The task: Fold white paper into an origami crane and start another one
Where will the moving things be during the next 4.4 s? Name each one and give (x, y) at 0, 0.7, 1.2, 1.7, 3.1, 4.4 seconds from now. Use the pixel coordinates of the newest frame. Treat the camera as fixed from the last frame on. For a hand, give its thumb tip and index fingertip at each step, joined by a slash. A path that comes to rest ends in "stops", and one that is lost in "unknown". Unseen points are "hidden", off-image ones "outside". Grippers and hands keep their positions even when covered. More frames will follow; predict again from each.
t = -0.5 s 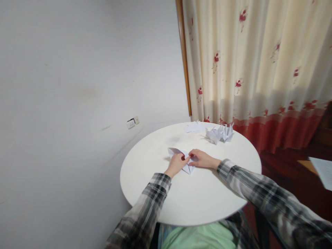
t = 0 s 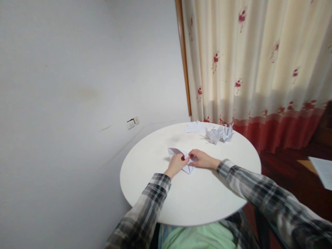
right hand: (190, 165)/(189, 158) (189, 165)/(189, 158) (189, 165)/(189, 158) (189, 165)/(189, 158) (190, 165)/(187, 154) (190, 166)/(187, 149)

